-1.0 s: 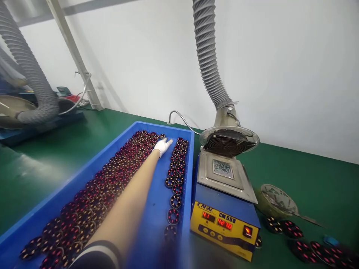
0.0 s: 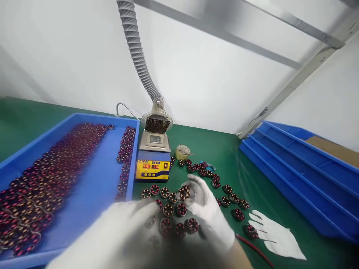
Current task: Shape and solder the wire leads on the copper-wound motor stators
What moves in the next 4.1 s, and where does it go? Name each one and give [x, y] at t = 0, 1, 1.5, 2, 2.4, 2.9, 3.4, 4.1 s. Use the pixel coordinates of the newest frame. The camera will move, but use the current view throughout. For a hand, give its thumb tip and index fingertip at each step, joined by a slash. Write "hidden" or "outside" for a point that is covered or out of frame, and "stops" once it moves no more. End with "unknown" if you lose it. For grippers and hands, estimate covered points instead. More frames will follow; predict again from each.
copper-wound motor stator: [185, 193] [175, 207] [167, 218] [168, 215] [164, 220] [167, 215] [171, 216] [171, 219]
left hand: [142, 241]/[158, 206] [162, 219]/[169, 213] [163, 219]/[170, 206] [155, 207]/[159, 204] [161, 204]/[162, 208] [161, 201]/[159, 199] [157, 212]/[156, 193] [159, 218]/[161, 205]
right hand: [183, 199]/[186, 178] [171, 218]/[175, 220] [170, 221]/[166, 200] [174, 217]/[166, 202] [171, 214]/[163, 204] [176, 221]/[168, 199] [182, 215]/[168, 206] [180, 215]/[166, 210]

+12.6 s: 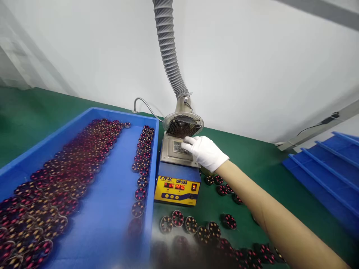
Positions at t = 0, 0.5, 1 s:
copper-wound motor stator: hidden [209, 134] [206, 230]
right hand: [191, 147]/[183, 146] [204, 138]/[203, 127] [221, 221]/[199, 207]

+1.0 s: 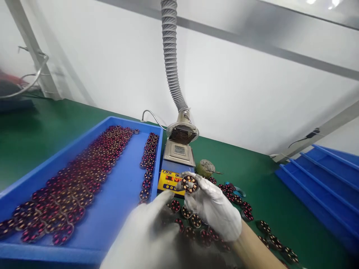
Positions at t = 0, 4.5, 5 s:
left hand: [170, 221]/[175, 194] [160, 236]/[160, 240] [161, 236]/[160, 238]

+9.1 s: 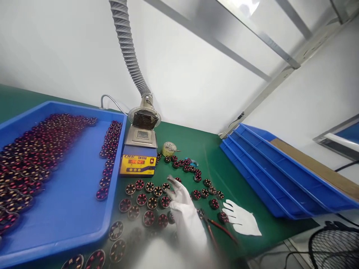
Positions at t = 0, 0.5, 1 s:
right hand: [171, 197]/[169, 179] [178, 196]/[173, 185] [199, 196]/[182, 199]

